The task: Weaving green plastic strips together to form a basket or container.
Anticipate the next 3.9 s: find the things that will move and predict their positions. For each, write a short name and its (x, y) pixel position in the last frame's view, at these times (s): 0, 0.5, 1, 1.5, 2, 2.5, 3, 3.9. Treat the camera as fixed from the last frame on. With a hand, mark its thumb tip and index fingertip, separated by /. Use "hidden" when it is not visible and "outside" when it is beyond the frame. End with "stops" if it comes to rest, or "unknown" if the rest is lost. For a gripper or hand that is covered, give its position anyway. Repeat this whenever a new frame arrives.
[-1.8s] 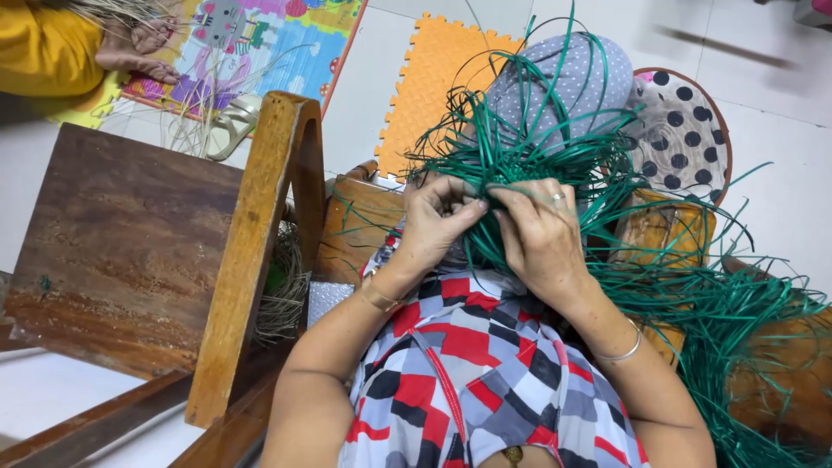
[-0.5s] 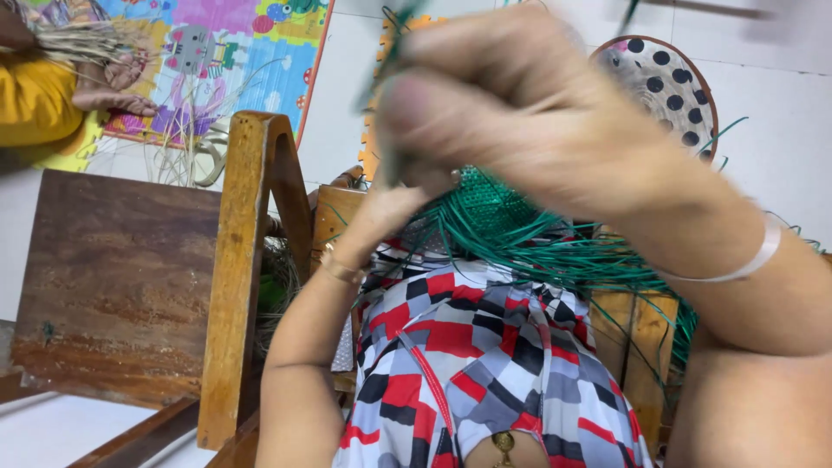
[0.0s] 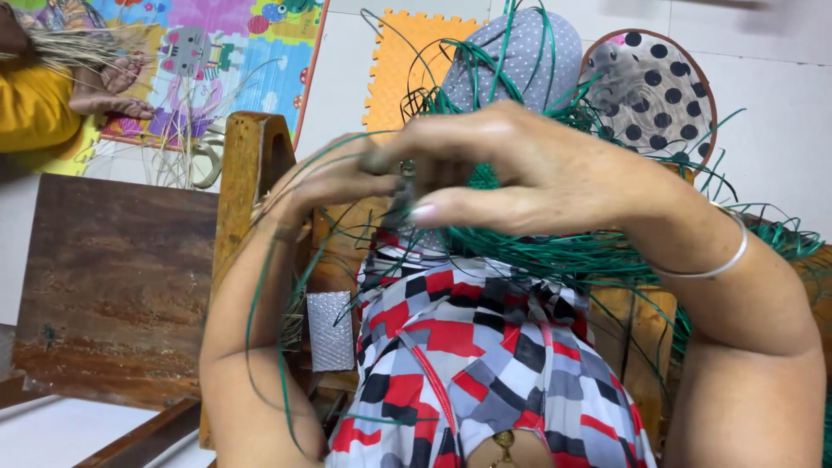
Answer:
partly woven green plastic-strip basket: (497, 189) (485, 189) (480, 187) (477, 188) (471, 193) stops
left hand: (387, 190)/(365, 188) (265, 177)/(265, 158) (428, 198)/(427, 194) (432, 200)/(431, 206) (425, 196)/(424, 205) (429, 198)/(423, 205) (433, 198)/(438, 198) (437, 196)/(436, 193)
right hand: (425, 213)/(387, 177) (498, 219)/(495, 212) (453, 228)/(470, 223) (453, 215)/(457, 213) (749, 219)/(780, 239) (435, 192)/(427, 176) (438, 198)/(438, 200) (439, 175)/(437, 176)

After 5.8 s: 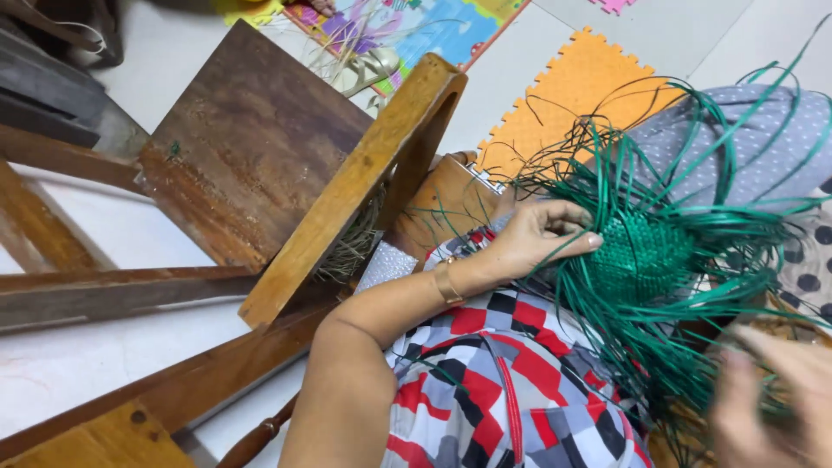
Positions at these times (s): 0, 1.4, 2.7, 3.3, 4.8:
partly woven green plastic-strip basket: (637, 257) (638, 258) (656, 256) (645, 256) (641, 262)
left hand: (592, 244)/(590, 231) (601, 246)/(609, 242) (621, 226)/(604, 241) (572, 235)/(569, 235) (589, 244)/(589, 248)
right hand: (731, 354)/(747, 337) (619, 240)/(618, 236) (623, 263)/(614, 255) (613, 278)/(633, 276) (605, 280)/(614, 273)

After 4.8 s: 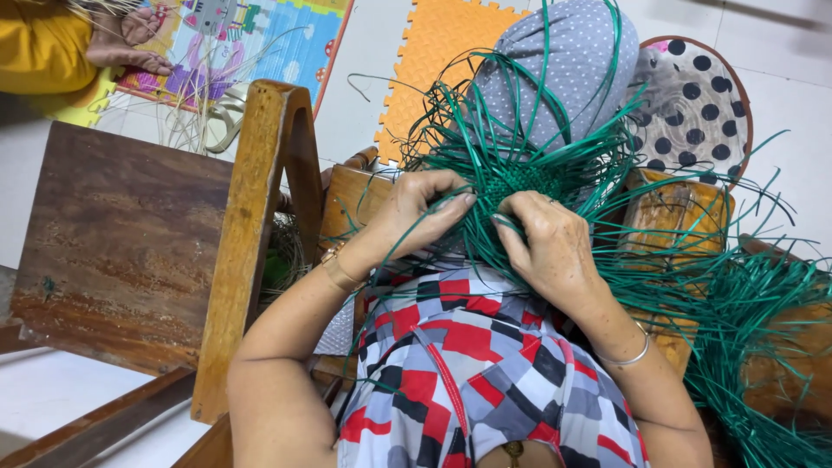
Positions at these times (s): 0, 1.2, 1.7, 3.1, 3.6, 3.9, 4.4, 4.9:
left hand: (464, 200)/(467, 204) (459, 203)/(469, 203) (467, 196)/(474, 198) (484, 192)/(478, 189) (480, 193)/(479, 194) (485, 196)/(487, 192) (492, 192)/(481, 177) (499, 197)/(486, 185)
right hand: (497, 225)/(501, 217) (479, 188)/(477, 185) (482, 188)/(476, 189) (495, 187)/(498, 187) (487, 216)/(490, 216) (487, 212)/(496, 194) (494, 266)/(503, 266) (526, 223)/(514, 208)

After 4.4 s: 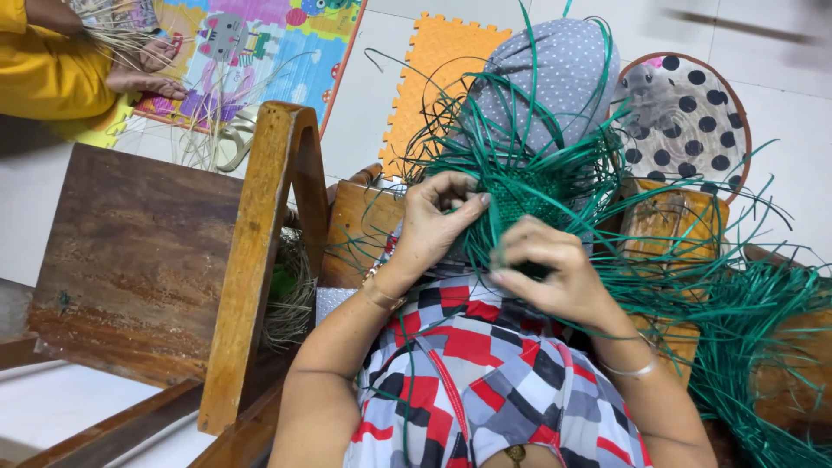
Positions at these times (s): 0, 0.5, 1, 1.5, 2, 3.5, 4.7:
left hand: (489, 201)/(478, 187) (496, 206)/(483, 194) (489, 206)/(495, 199) (484, 202)/(496, 197) (487, 209)/(473, 203) (465, 202)/(466, 204) (477, 204)/(480, 201)
right hand: (491, 272)/(500, 272) (521, 230)/(510, 216) (500, 203)/(494, 194) (527, 266)/(530, 264) (658, 219)/(621, 240) (488, 209)/(479, 205) (487, 193)/(491, 186)

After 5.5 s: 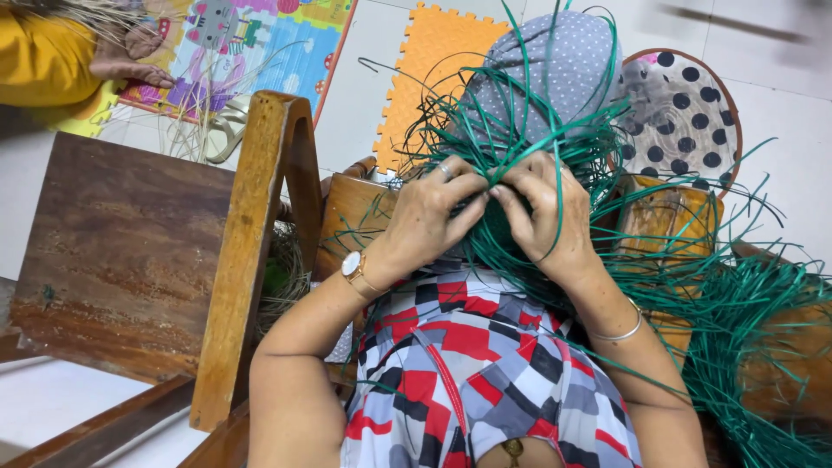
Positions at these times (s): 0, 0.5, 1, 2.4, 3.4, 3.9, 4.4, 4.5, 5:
left hand: (483, 198)/(487, 193) (479, 201)/(476, 196) (479, 202)/(474, 182) (495, 200)/(491, 193) (469, 195)/(474, 197) (469, 198)/(475, 200) (467, 197)/(455, 202) (469, 198)/(455, 200) (470, 199)/(477, 197)
right hand: (495, 185)/(499, 183) (493, 249)/(500, 258) (737, 393)/(741, 401) (367, 309)/(371, 302) (483, 207)/(484, 194) (484, 185)/(483, 184) (483, 186)/(482, 189) (483, 187)/(482, 189) (481, 207)/(478, 210)

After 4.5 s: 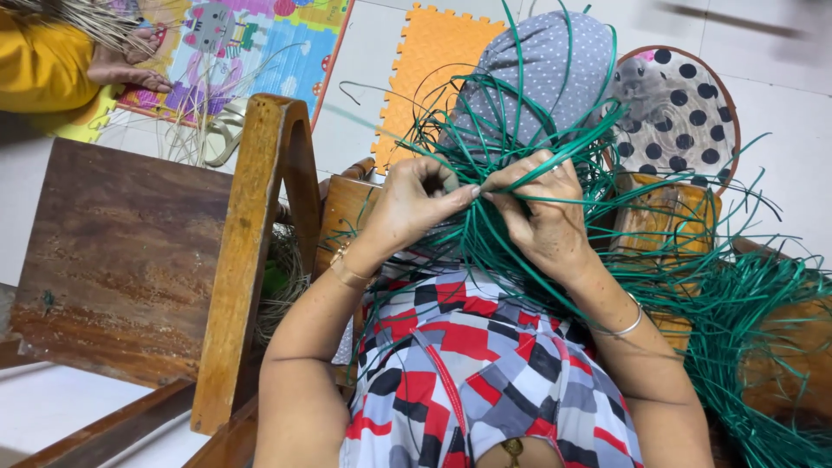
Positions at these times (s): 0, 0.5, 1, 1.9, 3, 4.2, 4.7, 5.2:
partly woven green plastic-strip basket: (512, 203) (512, 205) (514, 206) (505, 203) (493, 204) (497, 209) (499, 210) (506, 208)
left hand: (471, 197)/(457, 199) (472, 198)/(479, 196) (486, 194)/(488, 191) (465, 191)/(464, 191) (460, 188)/(462, 184) (481, 197)/(476, 190) (476, 196)/(481, 187) (481, 189)/(483, 178)
right hand: (485, 186)/(484, 188) (483, 206)/(480, 209) (496, 188)/(502, 189) (543, 170)/(539, 159) (476, 197)/(485, 196) (486, 199)/(484, 185) (487, 193)/(491, 194) (507, 288)/(526, 269)

